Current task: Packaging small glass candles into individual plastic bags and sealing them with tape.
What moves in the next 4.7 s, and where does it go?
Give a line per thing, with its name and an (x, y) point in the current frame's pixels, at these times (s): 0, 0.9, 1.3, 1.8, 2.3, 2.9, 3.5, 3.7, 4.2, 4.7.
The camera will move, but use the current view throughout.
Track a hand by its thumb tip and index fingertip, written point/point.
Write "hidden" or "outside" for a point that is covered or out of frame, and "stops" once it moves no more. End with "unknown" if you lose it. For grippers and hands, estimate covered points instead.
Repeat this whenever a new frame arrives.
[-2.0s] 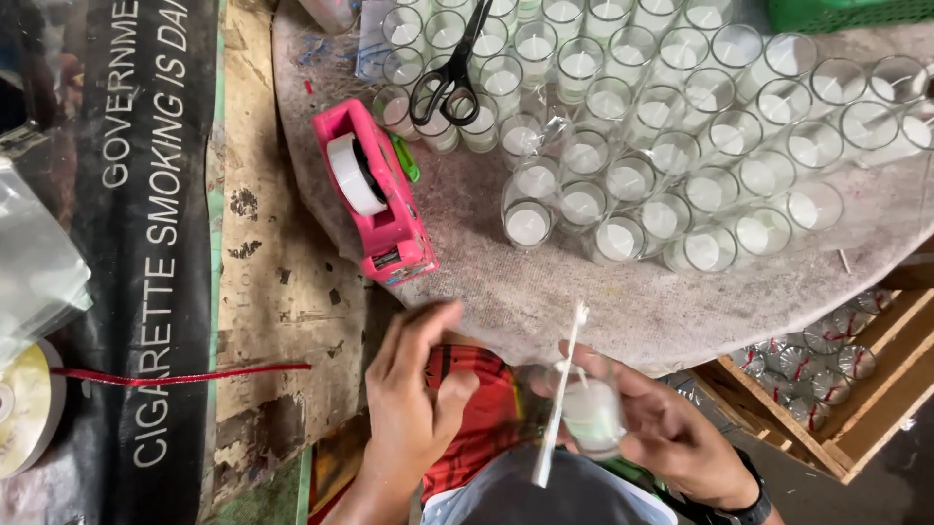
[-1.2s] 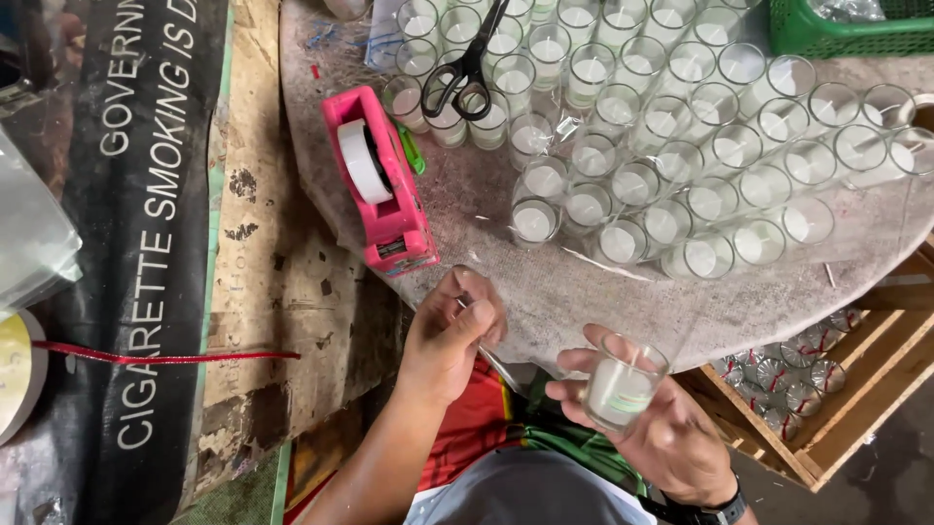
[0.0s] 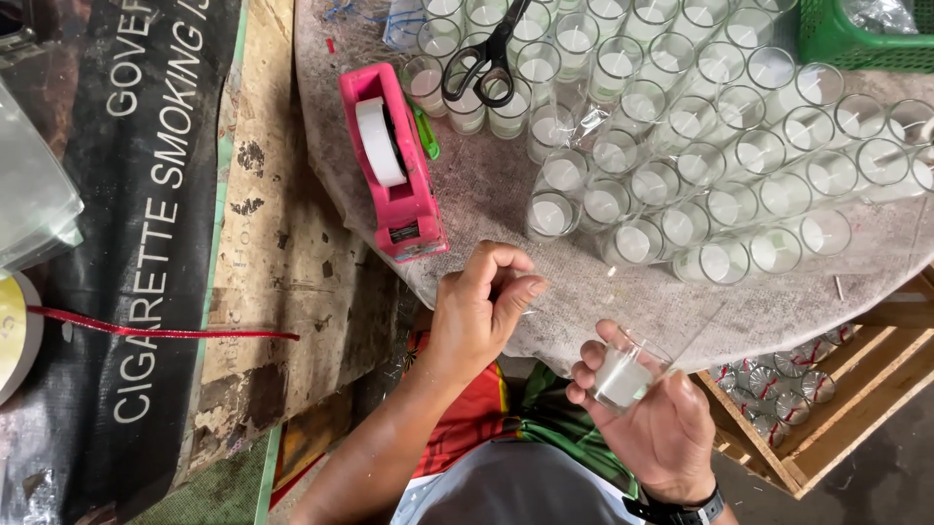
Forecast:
small glass candle: (628, 373) (627, 377) (632, 380) (632, 386) (632, 386) (604, 384) (596, 373) (598, 374) (601, 360) (598, 363)
clear plastic wrapper: (613, 321) (624, 329) (626, 340) (621, 335) (621, 340) (607, 333) (601, 325) (601, 324) (601, 310) (592, 311)
left hand: (540, 283)/(522, 266) (564, 301)/(556, 271) (555, 351)/(572, 345) (543, 332)/(539, 333) (555, 359)/(543, 359) (564, 351)/(549, 350) (581, 361)/(555, 359) (586, 364)/(555, 361) (592, 361)/(570, 358) (579, 367)/(560, 360)
right hand: (680, 375)/(600, 329) (653, 378)/(595, 334) (647, 380)/(599, 344) (641, 386)/(600, 350) (649, 391)/(611, 347) (642, 379)/(584, 351) (630, 369)/(590, 338) (620, 378)/(590, 335) (607, 380)/(589, 314) (601, 385)/(586, 316)

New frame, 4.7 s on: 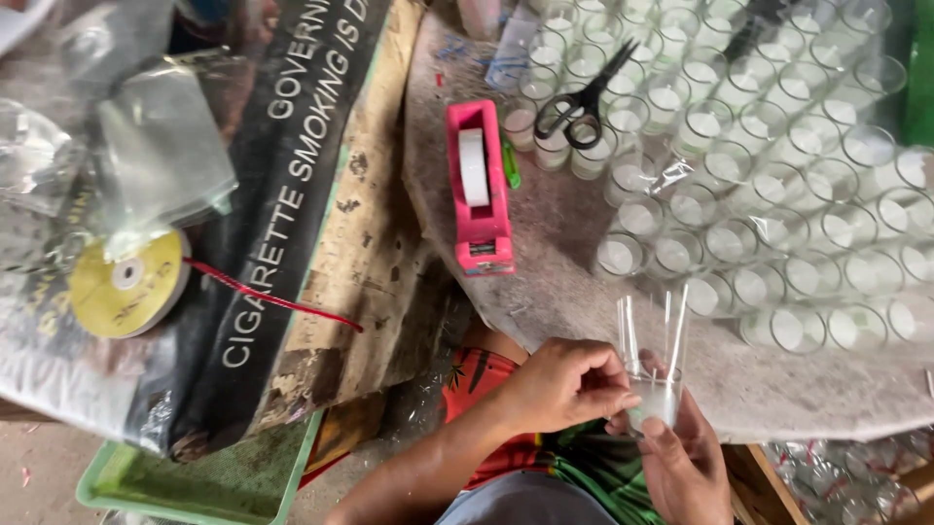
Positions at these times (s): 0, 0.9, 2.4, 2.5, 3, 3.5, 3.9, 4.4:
small glass candle: (654, 401) (552, 285) (616, 352) (615, 351) (634, 356) (645, 377) (660, 389) (674, 410)
clear plastic wrapper: (654, 350) (559, 247) (607, 307) (607, 303) (631, 309) (643, 340) (660, 355) (650, 403)
left hand: (634, 400)/(616, 390) (480, 242)/(477, 250) (604, 361)/(563, 350) (608, 362)/(564, 350) (621, 383)/(585, 371) (643, 427)/(585, 378) (655, 430)/(607, 387) (691, 468)/(740, 390)
right hand: (654, 422)/(645, 356) (554, 303)/(541, 278) (633, 371)/(608, 313) (638, 367)/(628, 317) (637, 380)/(626, 324) (673, 407)/(641, 349) (708, 402)/(677, 355) (651, 387)/(647, 377)

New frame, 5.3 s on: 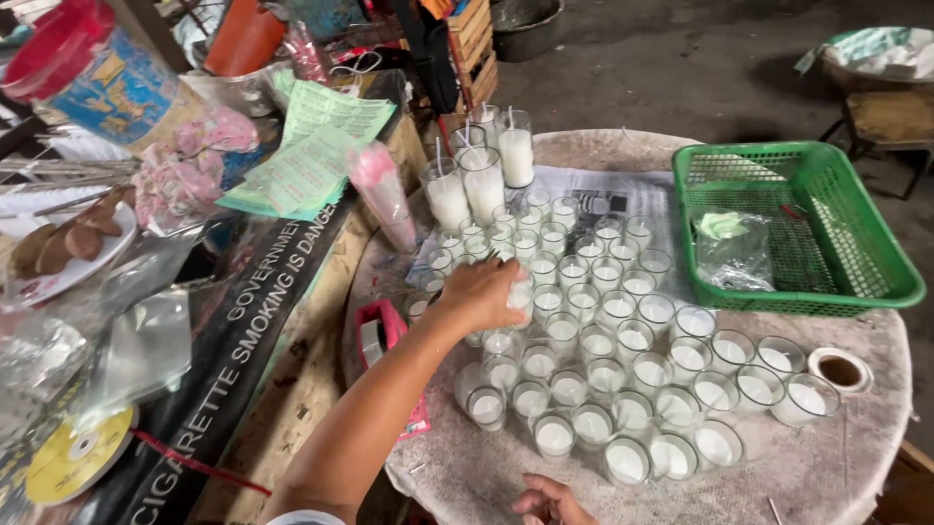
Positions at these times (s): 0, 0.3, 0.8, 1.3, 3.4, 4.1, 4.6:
small glass candle: (517, 296) (519, 324) hidden hidden hidden (470, 334) (470, 334)
clear plastic wrapper: (512, 289) (519, 317) hidden hidden hidden hidden hidden
clear plastic wrapper: hidden hidden hidden hidden hidden (409, 507) (454, 503)
left hand: (523, 320)/(517, 276) (530, 337)/(519, 299) (541, 288)/(546, 298) (538, 290)/(537, 305) (22, 295)/(47, 301) (379, 441)/(391, 459) (395, 519)/(427, 454)

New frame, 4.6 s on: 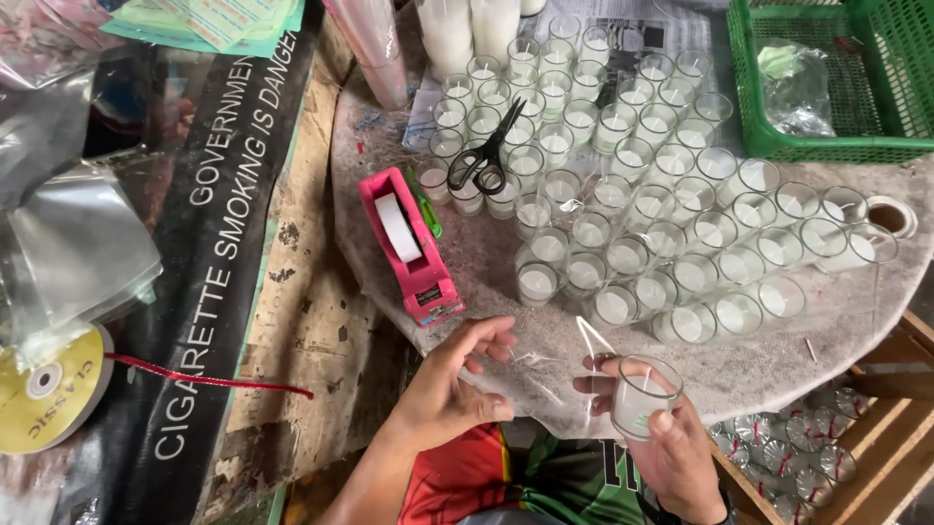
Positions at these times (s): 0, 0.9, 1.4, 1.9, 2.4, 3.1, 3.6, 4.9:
small glass candle: (644, 398) (609, 390) (609, 389) (620, 393) (619, 396) (611, 400) (618, 408) (608, 399)
clear plastic wrapper: (562, 376) (531, 382) (532, 383) (538, 384) (533, 374) (534, 362) (556, 367) (589, 395)
left hand: (511, 401)/(513, 331) (521, 348)/(516, 348) (505, 343)/(496, 345) (505, 342)/(497, 342) (501, 341)/(487, 341) (460, 330)/(457, 341) (412, 319)/(415, 323) (438, 325)/(437, 333)
right hand: (658, 418)/(603, 370) (647, 381)/(581, 355) (652, 415)/(599, 346) (646, 423)/(609, 348) (650, 420)/(607, 349) (645, 420)/(599, 362) (656, 426)/(608, 371) (633, 415)/(594, 363)

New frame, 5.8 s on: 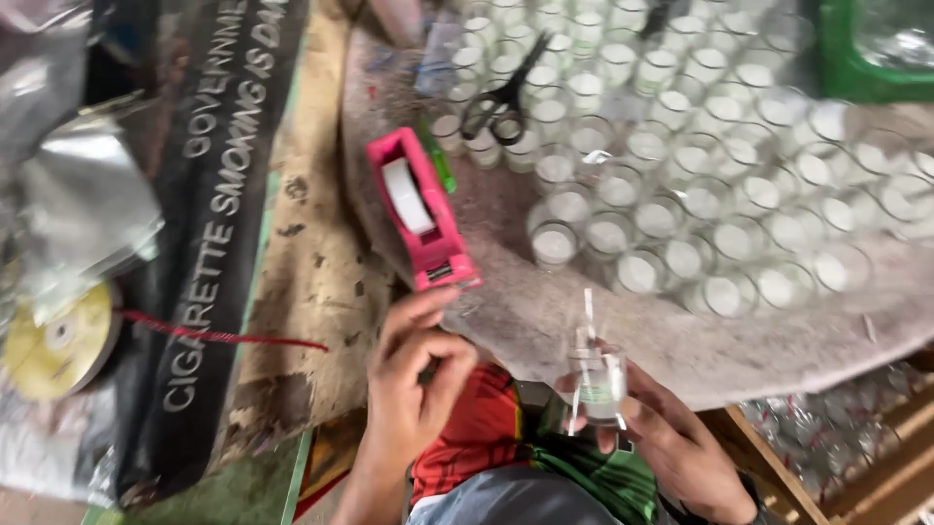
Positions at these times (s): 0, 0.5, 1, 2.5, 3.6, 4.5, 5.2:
small glass candle: (600, 385) (586, 419) (587, 424) (631, 407) (625, 400) (598, 398) (604, 396)
clear plastic wrapper: (590, 362) (587, 392) (586, 400) (571, 394) (606, 366) (599, 351) (600, 343)
left hand: (464, 350)/(466, 354) (602, 426)/(586, 419) (587, 412)/(591, 406) (508, 372)/(510, 372) (514, 328)/(549, 353) (537, 338)/(537, 296) (554, 359)/(544, 291)
right hand: (627, 402)/(590, 346) (605, 430)/(573, 362) (598, 438)/(561, 399) (681, 392)/(609, 356) (650, 400)/(596, 372) (632, 401)/(577, 362) (636, 396)/(587, 359)

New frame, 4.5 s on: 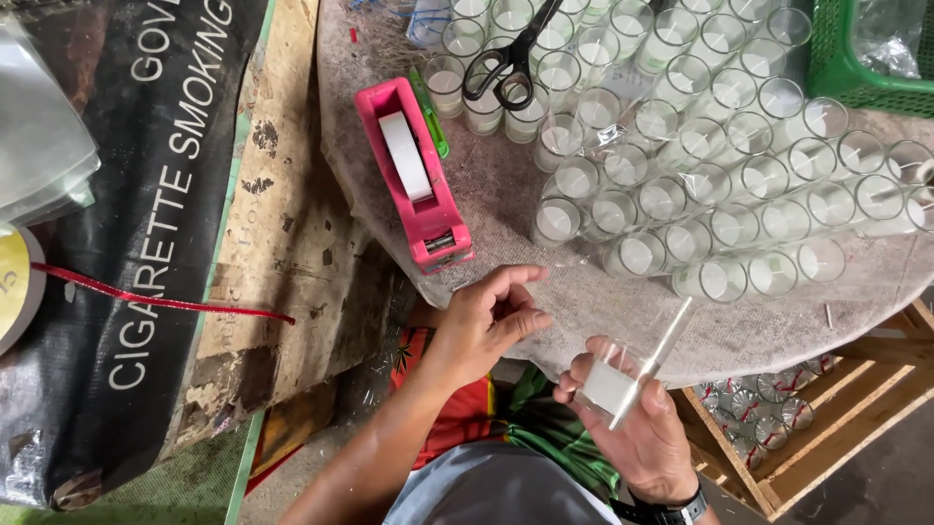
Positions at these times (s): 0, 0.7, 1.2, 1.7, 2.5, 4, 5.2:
small glass candle: (611, 384) (609, 380) (603, 376) (609, 369) (598, 359) (627, 358) (509, 293)
clear plastic wrapper: (613, 335) (611, 327) (611, 332) (609, 327) (594, 312) (617, 313) (506, 258)
left hand: (548, 320)/(547, 276) (567, 343)/(559, 271) (586, 363)/(584, 276) (581, 369)/(570, 313) (592, 366)/(565, 368) (504, 311)/(480, 317) (442, 274)/(435, 278)
right hand: (652, 388)/(586, 346) (646, 381)/(589, 343) (642, 360)/(586, 341) (636, 366)/(591, 333) (598, 399)/(592, 324) (648, 383)/(610, 328) (523, 311)/(495, 271)

